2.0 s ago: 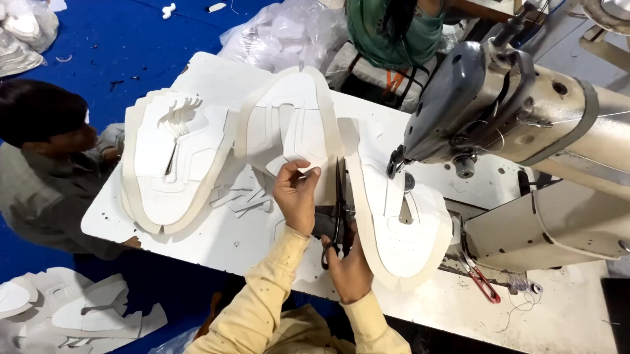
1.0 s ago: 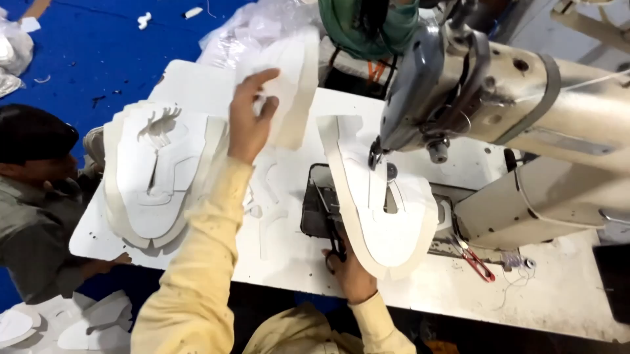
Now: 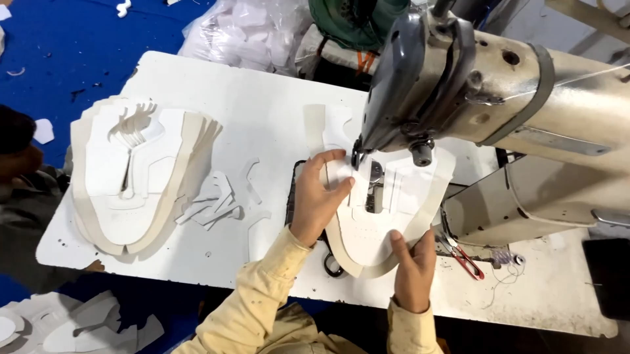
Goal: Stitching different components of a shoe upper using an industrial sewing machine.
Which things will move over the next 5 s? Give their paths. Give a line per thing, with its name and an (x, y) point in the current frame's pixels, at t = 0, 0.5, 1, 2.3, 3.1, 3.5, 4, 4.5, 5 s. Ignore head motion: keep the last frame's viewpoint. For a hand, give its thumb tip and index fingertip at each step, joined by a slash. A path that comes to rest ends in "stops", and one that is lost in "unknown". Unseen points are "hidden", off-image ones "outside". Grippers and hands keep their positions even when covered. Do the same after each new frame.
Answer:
white shoe upper with beige border: (379, 202) (381, 195) (376, 196) (335, 163) (340, 171) (345, 191) (349, 187) (346, 177) (358, 170)
left hand: (352, 179)/(342, 156) (353, 175)/(344, 148) (350, 192)/(346, 168) (347, 202)/(330, 166) (307, 163)/(301, 150) (348, 216)/(342, 196) (353, 215)/(344, 187) (356, 188)/(345, 165) (356, 199)/(338, 168)
right hand: (395, 232)/(410, 212) (399, 218)/(415, 194) (391, 227)/(406, 207) (559, 227)/(609, 218) (533, 244)/(588, 213) (398, 229)/(386, 217) (377, 223)/(375, 212) (378, 199)/(374, 194) (368, 195)/(358, 196)

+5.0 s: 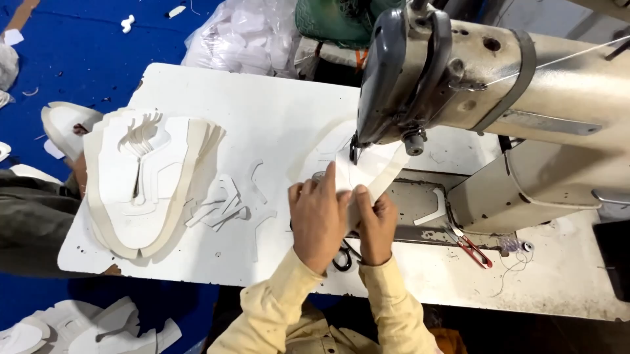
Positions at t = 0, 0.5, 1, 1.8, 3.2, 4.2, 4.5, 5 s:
white shoe upper with beige border: (352, 165) (344, 164) (353, 151) (319, 156) stops
white shoe upper with beige border: (143, 184) (143, 184) (143, 184) (118, 163) (359, 247) (352, 247) (354, 250) (350, 246)
small angled white strip: hidden hidden hidden hidden hidden (221, 194) (269, 224) (326, 262)
left hand: (350, 193)/(331, 163) (346, 179)/(337, 158) (331, 143)/(329, 129) (133, 178)/(75, 179) (239, 195)/(232, 194) (226, 201)/(216, 190) (272, 246)/(273, 242) (333, 279)/(331, 274)
right hand: (363, 189)/(354, 191) (361, 178)/(374, 150) (370, 165)/(385, 149) (372, 244)/(376, 227) (352, 273)/(359, 276) (348, 274)/(351, 254) (351, 277)/(356, 250) (352, 275)/(355, 245)

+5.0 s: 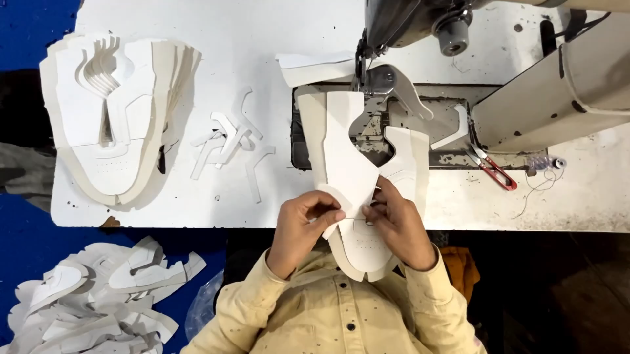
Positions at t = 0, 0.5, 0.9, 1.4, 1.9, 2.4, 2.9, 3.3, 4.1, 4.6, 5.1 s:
white shoe upper with beige border: (361, 177) (360, 177) (361, 177) (361, 176) (363, 181) (359, 184) (353, 180) (371, 172) (341, 119) (346, 101) (335, 120)
small angled white strip: (335, 198) (337, 191) (345, 182) (346, 181) (350, 186) (352, 185) (346, 184) (366, 178) (344, 108) (349, 88) (361, 81)
left hand: (345, 216)/(341, 211) (349, 206)/(341, 204) (354, 196)/(349, 191) (354, 196)/(349, 192) (356, 196)/(349, 194) (338, 188)/(333, 170) (330, 181)/(332, 170) (353, 171)/(353, 149) (355, 86)/(360, 64) (352, 76)/(366, 48) (355, 82)/(338, 59)
right hand: (366, 210)/(368, 176) (366, 209)/(369, 172) (364, 212)/(366, 173) (363, 211)/(364, 174) (357, 225)/(370, 174) (357, 227)/(370, 182) (351, 225)/(369, 184) (385, 213)/(376, 198) (353, 121)/(341, 126) (345, 102)/(337, 114) (369, 90)/(363, 106)

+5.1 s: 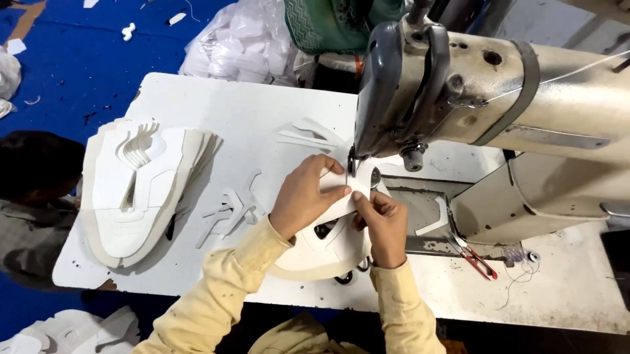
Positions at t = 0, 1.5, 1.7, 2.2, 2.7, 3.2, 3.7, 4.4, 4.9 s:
white shoe upper with beige border: (313, 136) (290, 155) (274, 164) (224, 153) (234, 131) (238, 93) hidden hidden hidden
white shoe upper with beige border: (330, 216) (363, 232) (363, 232) (363, 232) (363, 232) (367, 223) (366, 214) (367, 208) (366, 208)
black scissors: (349, 272) (343, 289) (343, 289) (318, 238) (318, 247) (333, 273) stops
small angled white strip: (349, 192) (349, 216) (349, 216) (349, 216) (349, 216) (350, 200) stops
left hand: (347, 189)/(335, 172) (305, 156)/(296, 149) (297, 178)/(298, 153) (268, 181)/(258, 176) (258, 157)/(245, 150) (332, 189)/(300, 152) (345, 194)/(330, 175) stops
right hand: (358, 194)/(353, 205) (352, 302)/(354, 278) (350, 310)/(353, 290) (304, 267)/(322, 261) (308, 273)/(325, 259) (405, 239)/(412, 212) (415, 251)/(432, 223) (397, 260)/(387, 253) (393, 260)/(386, 255)

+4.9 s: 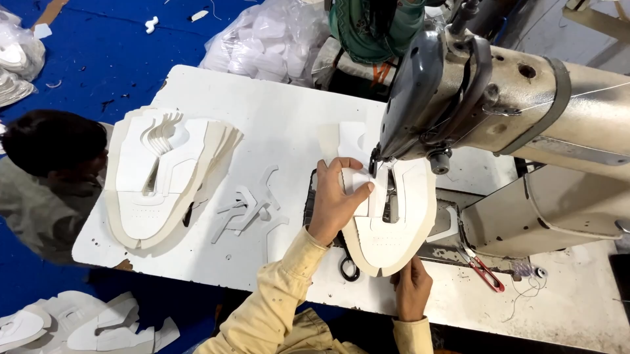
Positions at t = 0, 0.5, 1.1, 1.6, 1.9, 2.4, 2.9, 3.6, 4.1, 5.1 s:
small angled white strip: (377, 193) (377, 192) (377, 192) (378, 192) (378, 193) (379, 192) (375, 186) (378, 181) (377, 177) (374, 174)
left hand: (370, 186)/(358, 166) (370, 186)/(358, 166) (370, 186)/(358, 166) (371, 186)/(359, 167) (371, 186)/(358, 167) (372, 188)/(360, 169) (368, 181)/(356, 163) (370, 190)/(360, 168) (368, 199)/(365, 176) (367, 192)/(360, 167)
right hand: (407, 257)/(398, 252) (405, 256)/(395, 253) (404, 256)/(394, 255) (404, 255)/(394, 257) (404, 256)/(394, 256) (446, 246)/(445, 223) (399, 237)/(413, 212) (403, 226)/(415, 201) stops

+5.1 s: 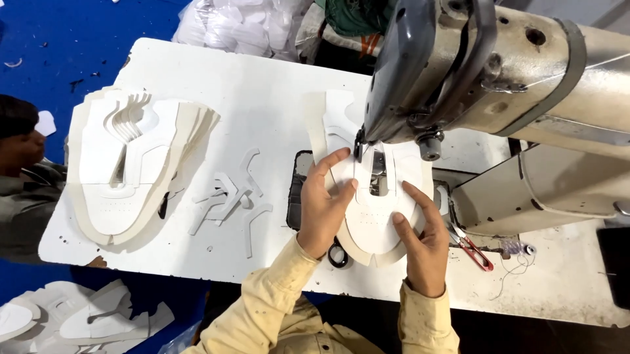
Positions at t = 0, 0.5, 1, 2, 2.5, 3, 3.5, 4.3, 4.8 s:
white shoe upper with beige border: (375, 184) (376, 171) (331, 164) (327, 173) (341, 170) (349, 180) (346, 177) (350, 179) (350, 163)
small angled white strip: (361, 162) (353, 141) (317, 150) (311, 163) (327, 156) (347, 192) (342, 192) (348, 189) (349, 163)
left hand: (355, 180)/(346, 152) (355, 159)/(347, 130) (355, 206)/(337, 166) (346, 245)/(334, 191) (310, 167)/(303, 153) (359, 217)/(353, 198) (349, 212)/(353, 199) (352, 206)/(350, 185) (353, 172)/(352, 156)
right hand: (393, 214)/(405, 186) (407, 193)/(416, 164) (582, 226)/(627, 218) (574, 231)/(622, 212) (562, 226)/(619, 211) (465, 235)/(478, 205) (388, 222)/(378, 208) (387, 216)/(382, 206) (388, 186)/(385, 180)

